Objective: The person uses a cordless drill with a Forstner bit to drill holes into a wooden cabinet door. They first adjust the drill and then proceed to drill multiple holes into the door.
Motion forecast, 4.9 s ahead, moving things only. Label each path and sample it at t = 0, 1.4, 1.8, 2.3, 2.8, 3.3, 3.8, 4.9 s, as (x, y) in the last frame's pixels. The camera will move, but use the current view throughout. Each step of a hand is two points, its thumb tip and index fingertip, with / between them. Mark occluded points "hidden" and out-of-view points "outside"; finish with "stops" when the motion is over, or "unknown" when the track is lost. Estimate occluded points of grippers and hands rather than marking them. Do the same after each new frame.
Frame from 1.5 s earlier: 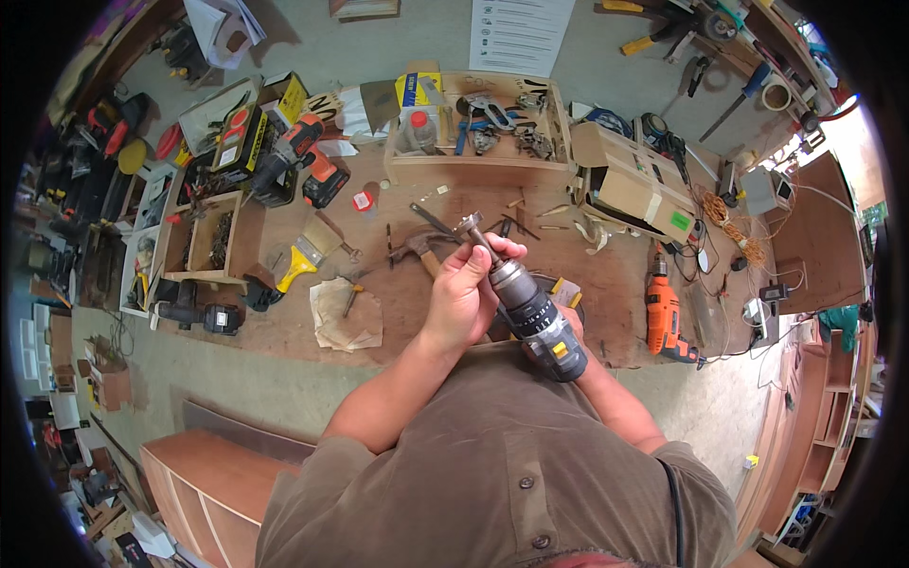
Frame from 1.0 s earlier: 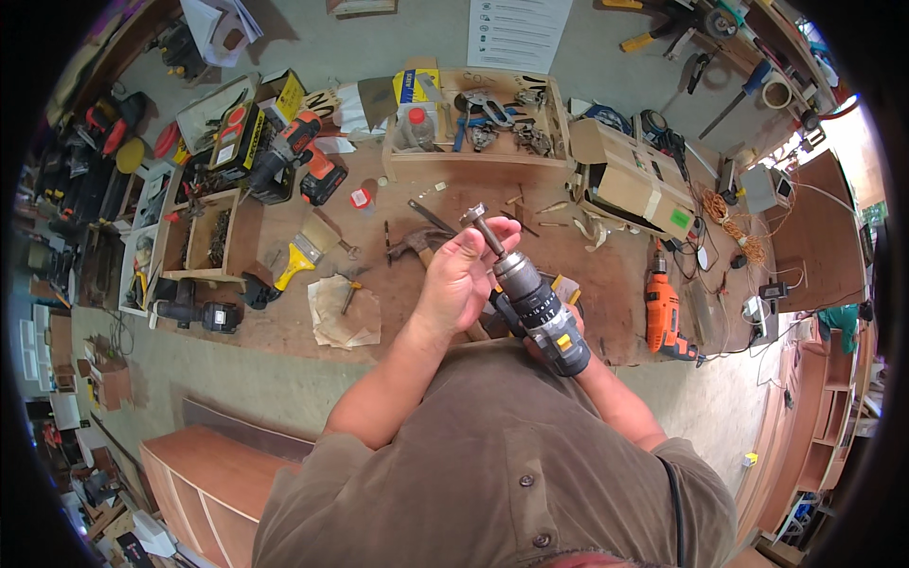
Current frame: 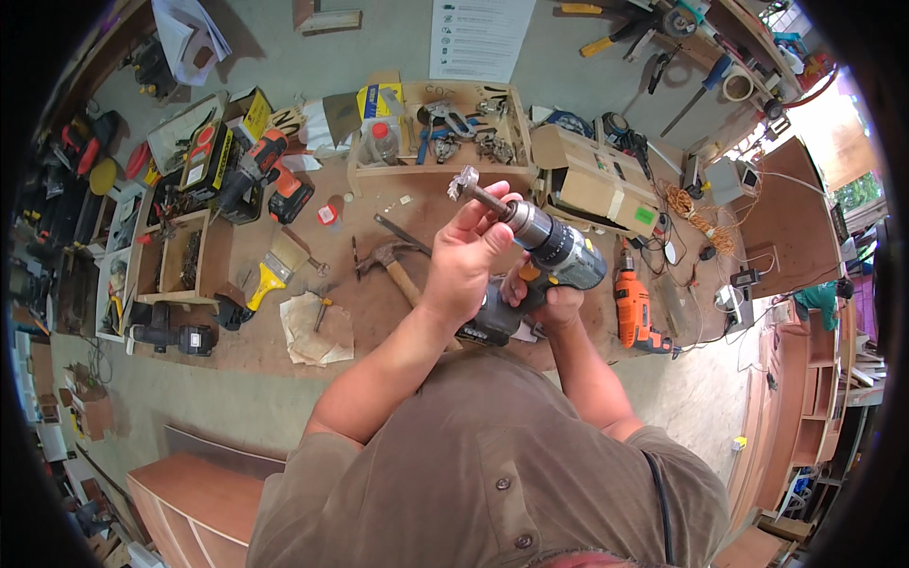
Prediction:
black and yellow cordless drill: (551, 256) (546, 248) (551, 242) (549, 238) (534, 226) (533, 233) (531, 232) (531, 252)
silver Forstner bit: (479, 193) (543, 224) (553, 216) (548, 210) (531, 188) (510, 183) (503, 183) (449, 177)
left hand: (507, 228)/(505, 188) (574, 264)/(550, 234) (574, 258)/(551, 231) (570, 259)/(548, 223) (547, 233)/(533, 220) (544, 230)/(530, 218) (540, 230)/(527, 217) (486, 197)/(505, 193)
right hand: (554, 299)/(523, 250) (554, 271)/(524, 228) (548, 269)/(521, 227) (543, 265)/(519, 226) (535, 264)/(509, 224) (535, 265)/(499, 231) (535, 268)/(495, 231) (512, 297)/(503, 255)

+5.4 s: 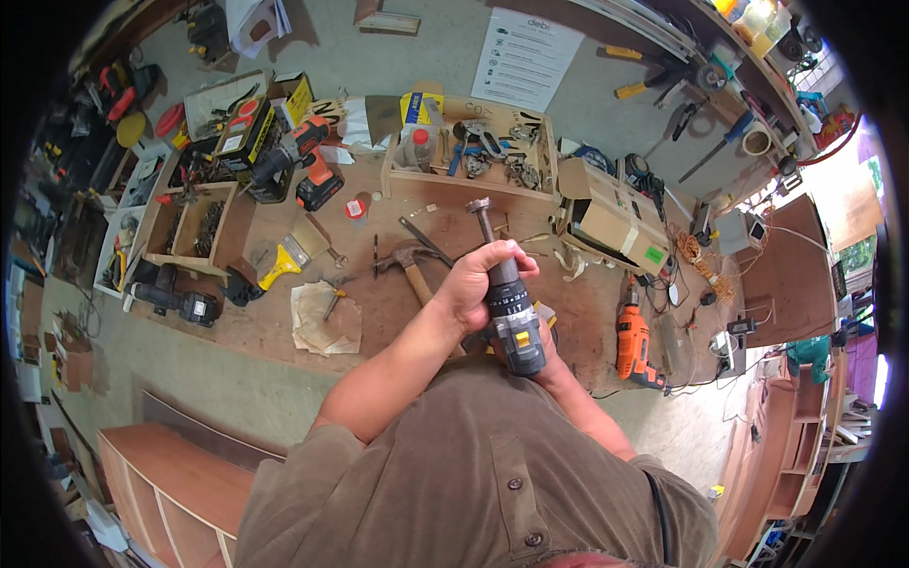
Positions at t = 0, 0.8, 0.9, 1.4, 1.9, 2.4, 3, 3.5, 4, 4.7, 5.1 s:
black and yellow cordless drill: (514, 321) (513, 332) (513, 329) (517, 322) (527, 345) (526, 354) (523, 350) (522, 338) (524, 340) (527, 332) (535, 324)
silver Forstner bit: (483, 219) (483, 234) (476, 232) (463, 232) (495, 245) (504, 256) (490, 249) (476, 231) (492, 232) (471, 233) (466, 234)
left hand: (509, 244)/(520, 254) (512, 263)/(517, 271) (507, 258)/(511, 267) (501, 250)/(503, 260) (540, 297)/(533, 286) (543, 313)/(541, 298) (536, 296)/(534, 285) (519, 268)/(518, 268) (527, 272)/(526, 271) (515, 261)/(515, 268) (520, 256)/(520, 264)
right hand: (494, 345)/(499, 320) (496, 349)/(500, 324) (492, 348)/(500, 317) (492, 346)/(504, 310) (512, 335)/(506, 316) (530, 317)/(503, 311) (504, 333)/(506, 305) (501, 342)/(502, 319) (513, 331)/(504, 312) (507, 334)/(520, 303) (508, 328)/(530, 299)

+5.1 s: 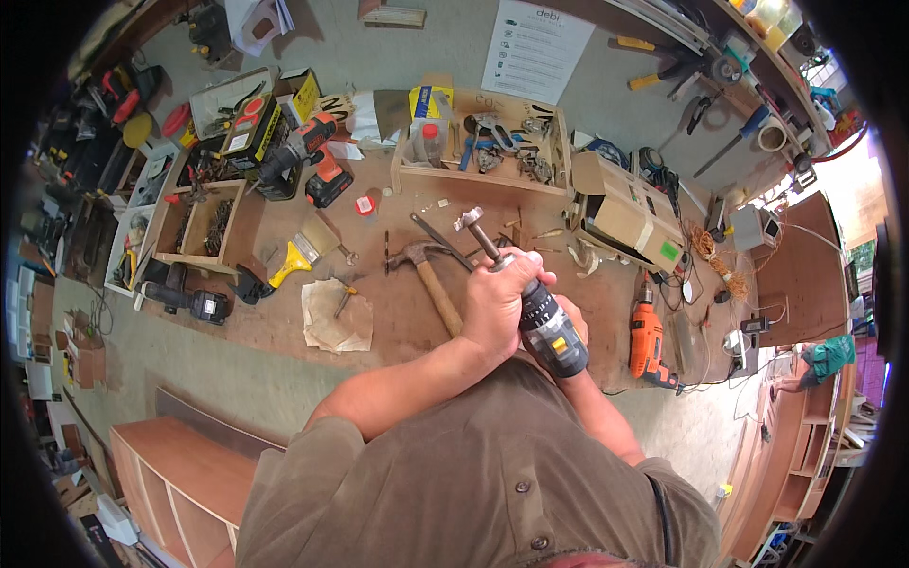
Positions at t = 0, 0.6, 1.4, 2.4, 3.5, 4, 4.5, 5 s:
black and yellow cordless drill: (547, 324) (539, 341) (537, 353) (531, 367) (471, 277) (503, 277) (550, 295) (536, 329)
silver Forstner bit: (477, 231) (520, 232) (524, 247) (522, 267) (395, 259) (367, 294) stops
yellow-headed Forstner bit: (344, 300) (344, 300) (344, 300) (344, 300) (344, 300) (344, 300) (348, 288) (407, 227)
left hand: (533, 255)/(532, 263) (567, 293)/(554, 277) (562, 312)/(554, 297) (558, 332)/(551, 316) (417, 230)/(436, 244) (409, 291)/(418, 300) (353, 299)/(344, 293) (391, 226)/(412, 222)
right hand: (520, 326)/(543, 297) (530, 319)/(522, 304) (532, 317)/(509, 305) (518, 333)/(514, 318) (482, 317)/(471, 293) (515, 318)/(495, 286) (543, 339)/(538, 304) (518, 341)/(515, 321)

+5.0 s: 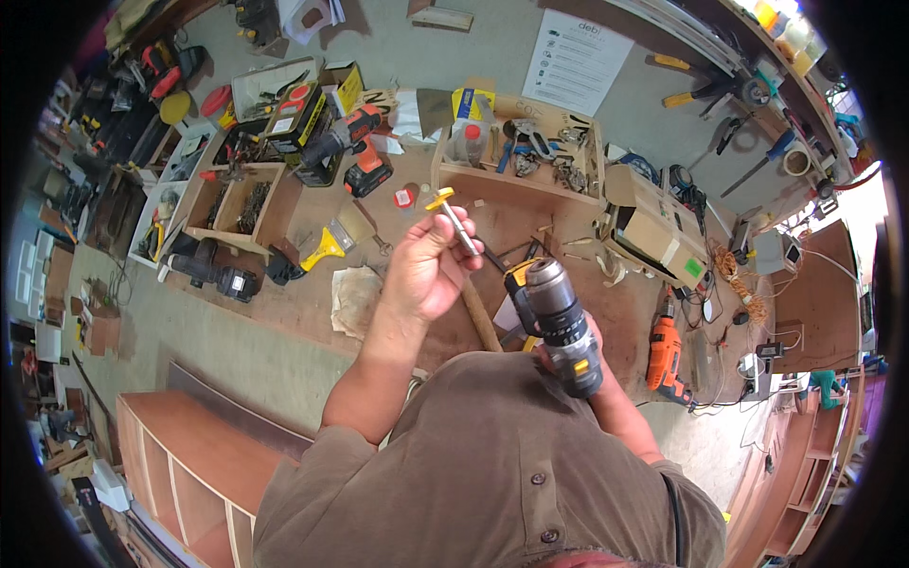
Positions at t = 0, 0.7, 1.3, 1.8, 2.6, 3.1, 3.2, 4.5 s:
black and yellow cordless drill: (562, 329) (553, 352) (550, 349) (538, 326) (536, 314) (549, 302) (547, 313) (537, 325)
yellow-headed Forstner bit: (452, 217) (533, 246) (542, 263) (504, 229) (486, 224) (488, 222) (494, 224) (501, 230)
left hand: (434, 216)/(454, 215) (514, 255)/(537, 244) (533, 272)/(549, 267) (506, 237)/(528, 250) (492, 232)/(512, 244) (498, 230)/(518, 235) (504, 234)/(526, 244) (500, 244)/(524, 253)
right hand: (544, 339)/(543, 320) (536, 340)/(535, 321) (532, 342)/(533, 322) (521, 342)/(526, 308) (512, 342)/(534, 294) (526, 324)/(541, 301) (521, 339)/(527, 314) (515, 345)/(523, 309)

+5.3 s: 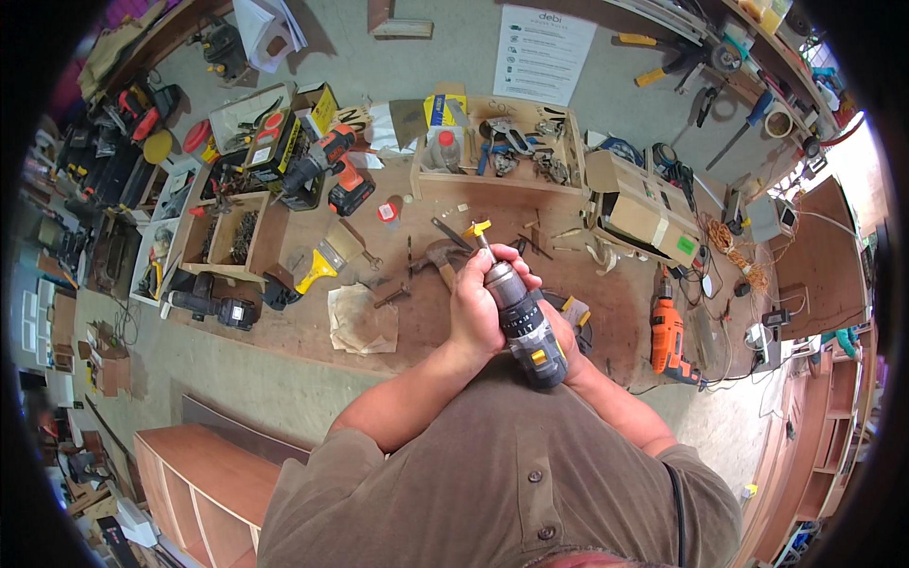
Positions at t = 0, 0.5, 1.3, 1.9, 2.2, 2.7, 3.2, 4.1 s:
black and yellow cordless drill: (525, 327) (530, 326) (529, 328) (529, 328) (530, 328) (539, 340) (545, 355) (548, 363)
yellow-headed Forstner bit: (481, 234) (483, 237) (484, 239) (482, 238) (481, 239) (498, 252) (519, 266) (527, 275)
left hand: (481, 250)/(508, 255) (485, 251)/(512, 257) (486, 253)/(514, 259) (485, 253)/(514, 258) (487, 252)/(515, 260) (544, 293)/(535, 268) (566, 320)/(549, 290) (573, 336)/(552, 272)
right hand: (516, 342)/(517, 319) (519, 339)/(520, 320) (517, 339)/(520, 321) (517, 340)/(519, 320) (517, 340)/(520, 322) (535, 314)/(521, 306) (553, 319)/(534, 302) (555, 322)/(529, 300)

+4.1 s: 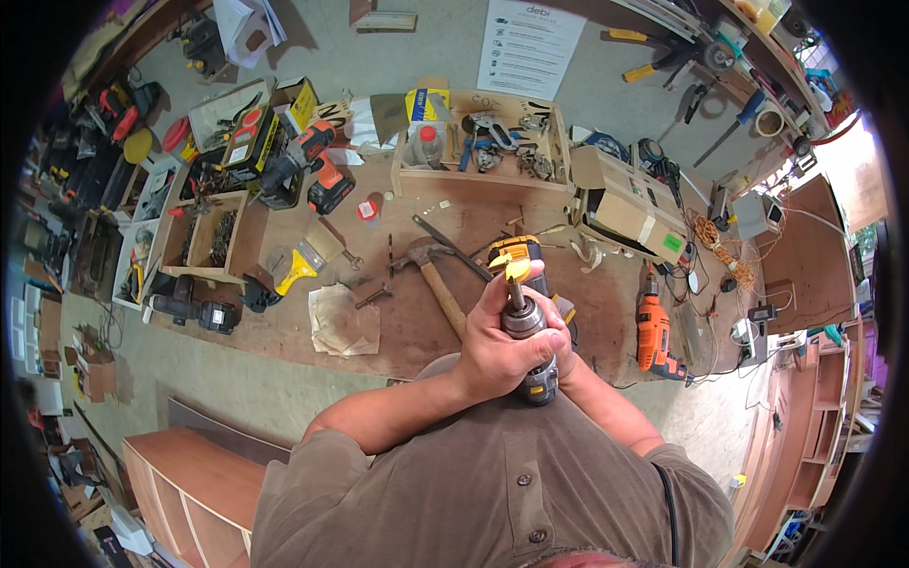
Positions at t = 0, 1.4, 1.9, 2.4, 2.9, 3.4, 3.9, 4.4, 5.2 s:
black and yellow cordless drill: (534, 366) (509, 320) (510, 334) (511, 347) (505, 336) (508, 340) (500, 323) (505, 327) (502, 335)
yellow-headed Forstner bit: (511, 277) (456, 233) (461, 240) (462, 249) (451, 247) (454, 246) (444, 246) (449, 240) (447, 250)
left hand: (560, 341)/(538, 276) (493, 263)/(491, 257) (501, 279)/(499, 267) (503, 294)/(501, 288) (476, 270)/(492, 266) (497, 281)/(493, 271) (487, 265)/(485, 267) (484, 263)/(488, 259) (479, 269)/(488, 273)
right hand: (540, 323)/(513, 301) (495, 343)/(494, 324) (500, 348)/(499, 328) (499, 354)/(498, 329) (500, 349)/(498, 323) (499, 353)/(495, 333) (496, 344)/(495, 324) (497, 344)/(495, 324) (499, 350)/(495, 331)

